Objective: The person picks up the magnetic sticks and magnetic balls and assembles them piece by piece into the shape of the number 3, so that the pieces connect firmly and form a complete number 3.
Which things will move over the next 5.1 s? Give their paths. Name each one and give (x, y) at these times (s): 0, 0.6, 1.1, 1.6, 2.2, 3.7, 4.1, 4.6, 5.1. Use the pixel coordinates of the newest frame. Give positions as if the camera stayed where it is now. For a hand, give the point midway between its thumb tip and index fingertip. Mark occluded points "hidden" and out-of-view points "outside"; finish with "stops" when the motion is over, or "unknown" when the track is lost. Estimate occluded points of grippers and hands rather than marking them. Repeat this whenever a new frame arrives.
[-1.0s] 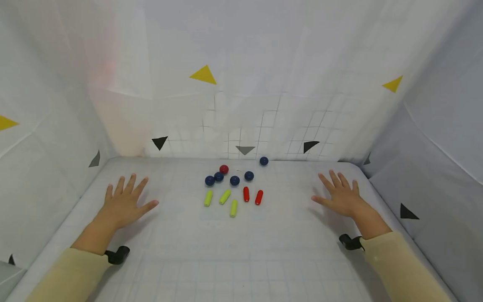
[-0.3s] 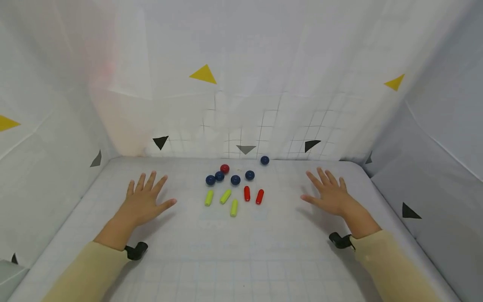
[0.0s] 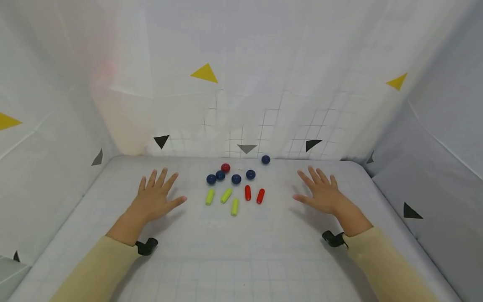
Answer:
yellow-green magnetic stick: (210, 197) (210, 197) (210, 197) (210, 197) (210, 197) (210, 196) (211, 195) (217, 199) (225, 206)
dark blue magnetic ball: (251, 174) (251, 174) (251, 174) (251, 174) (251, 174) (252, 175) (254, 177) (256, 186) (256, 198)
left hand: (185, 185) (201, 188) (210, 190) (213, 191) (216, 191) (218, 196) (219, 196) (224, 199) (233, 207)
right hand: (302, 183) (289, 185) (277, 186) (269, 184) (260, 178) (255, 175) (259, 177) (259, 187) (259, 199)

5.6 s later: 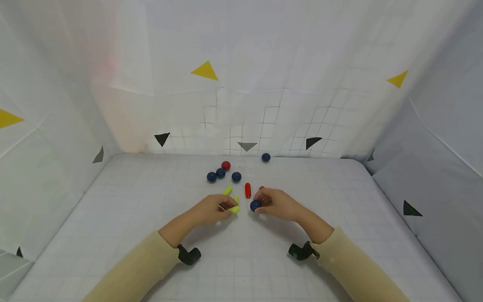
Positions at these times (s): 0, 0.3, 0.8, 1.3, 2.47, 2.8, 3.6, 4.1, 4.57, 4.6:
yellow-green magnetic stick: (232, 210) (237, 214) (240, 218) (241, 221) stops
dark blue magnetic ball: (255, 206) (255, 211) (253, 217) stops
left hand: (240, 211) (243, 215) (246, 220) (247, 222) (245, 220) (242, 213) (225, 183) (218, 174) stops
right hand: (259, 207) (259, 213) (258, 218) (257, 220) stops

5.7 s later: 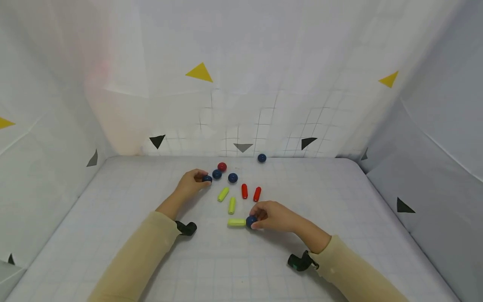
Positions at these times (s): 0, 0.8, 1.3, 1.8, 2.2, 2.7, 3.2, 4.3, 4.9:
dark blue magnetic ball: (208, 180) (208, 190) (211, 205) (215, 214) (218, 219) (221, 221) stops
left hand: (214, 179) (215, 188) (219, 204) (222, 214) (226, 218) (228, 221) (229, 222) stops

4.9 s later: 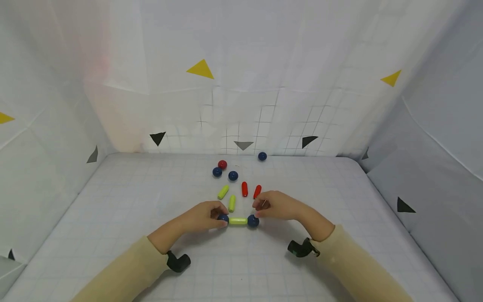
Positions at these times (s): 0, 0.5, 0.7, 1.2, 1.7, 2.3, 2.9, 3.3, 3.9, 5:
red magnetic stick: (257, 192) (257, 192) (257, 192) (257, 192) (258, 192) (257, 193) (258, 198) (259, 201) (257, 205) (255, 207)
right hand: (260, 213) (265, 193) (265, 190) (262, 189) (261, 190) (261, 188) (261, 194) (261, 197) (259, 200) (258, 203)

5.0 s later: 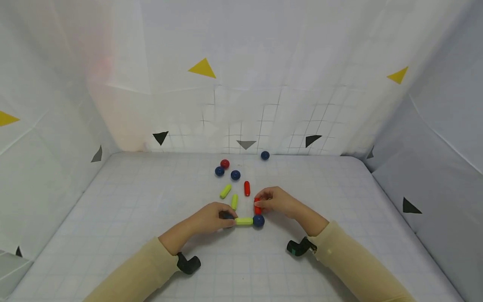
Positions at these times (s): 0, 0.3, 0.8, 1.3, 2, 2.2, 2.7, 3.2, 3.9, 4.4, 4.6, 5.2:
dark blue magnetic ball: (265, 155) (265, 155) (265, 155) (265, 155) (265, 155) (265, 155) (265, 155) (264, 157) (264, 158) (264, 162) (265, 166) (262, 180)
right hand: (260, 202) (260, 203) (262, 199) (268, 184) (271, 161) (271, 156) (270, 155) (269, 156) (269, 158) (269, 162) (269, 165) (266, 179)

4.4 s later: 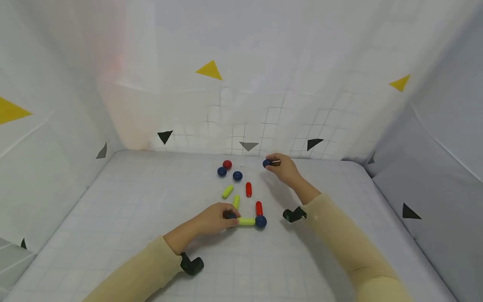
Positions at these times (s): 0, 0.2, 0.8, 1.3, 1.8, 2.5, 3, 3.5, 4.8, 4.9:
dark blue magnetic ball: (267, 164) (267, 167) (265, 181) (263, 191) (263, 193) (261, 193) (260, 195) stops
right hand: (271, 164) (271, 167) (268, 180) (265, 191) stops

